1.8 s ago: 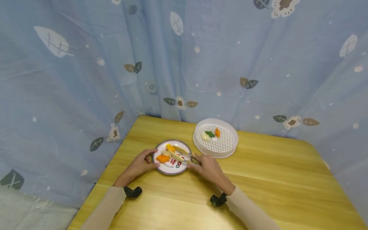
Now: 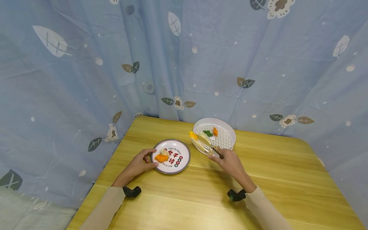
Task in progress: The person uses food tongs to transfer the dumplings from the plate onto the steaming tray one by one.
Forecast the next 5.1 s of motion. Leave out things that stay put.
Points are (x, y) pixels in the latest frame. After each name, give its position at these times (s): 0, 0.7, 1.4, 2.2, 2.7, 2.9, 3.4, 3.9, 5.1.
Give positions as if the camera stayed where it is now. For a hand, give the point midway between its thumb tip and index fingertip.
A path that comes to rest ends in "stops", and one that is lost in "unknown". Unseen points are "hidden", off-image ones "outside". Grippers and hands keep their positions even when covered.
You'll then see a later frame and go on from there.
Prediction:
food tongs with cream tips: (208, 148) (218, 144) (223, 144) (224, 145) (225, 145) (224, 145) (220, 143) (212, 146) (189, 158)
yellow dumpling: (193, 135) (205, 132) (211, 135) (211, 137) (213, 138) stops
right hand: (210, 154) (221, 150) (228, 151) (228, 155) (230, 155) (230, 155) (226, 148) (213, 150) (195, 167)

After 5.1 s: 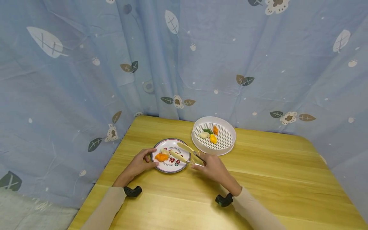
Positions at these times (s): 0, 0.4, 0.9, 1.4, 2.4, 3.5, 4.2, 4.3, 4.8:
food tongs with cream tips: (189, 157) (188, 157) (187, 157) (184, 158) (181, 159) (198, 152) (218, 147) (220, 145) (233, 144)
white dumpling: (164, 151) (164, 151) (164, 151) (164, 151) (165, 151) (183, 142) (202, 136) (205, 134) (220, 134)
right hand: (194, 166) (194, 166) (192, 166) (188, 162) (185, 162) (205, 163) (221, 155) (224, 155) (237, 151)

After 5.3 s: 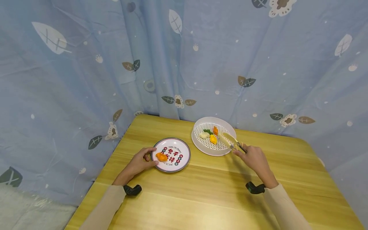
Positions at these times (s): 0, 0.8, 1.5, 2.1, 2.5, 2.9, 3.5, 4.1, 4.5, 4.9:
food tongs with cream tips: (232, 143) (230, 144) (221, 140) (206, 146) (193, 155) (185, 159) (180, 162) (180, 164) (180, 164) (183, 162)
right hand: (237, 154) (232, 152) (226, 146) (211, 155) (201, 165) (190, 166) (184, 165) (182, 168) (183, 167) (186, 166)

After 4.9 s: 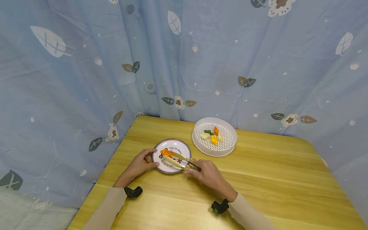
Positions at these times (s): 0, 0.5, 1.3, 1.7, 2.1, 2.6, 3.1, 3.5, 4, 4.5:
food tongs with cream tips: (183, 163) (193, 156) (215, 141) (225, 139) (233, 138) (233, 137) stops
orange dumpling: (167, 153) (177, 146) (203, 129) (214, 127) (224, 127) (225, 128) (224, 130) stops
right hand: (187, 167) (197, 165) (217, 148) (229, 145) (236, 143) (236, 143) (235, 146) (235, 146) (235, 145) (236, 148)

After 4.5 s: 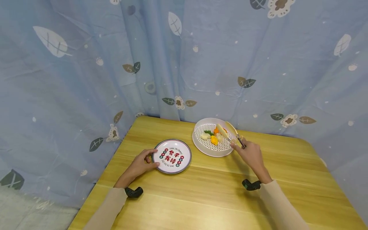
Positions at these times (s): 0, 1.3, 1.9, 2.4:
food tongs with cream tips: (232, 135) (202, 156) (196, 162) (196, 164)
right hand: (236, 148) (207, 165) (201, 169) (200, 168)

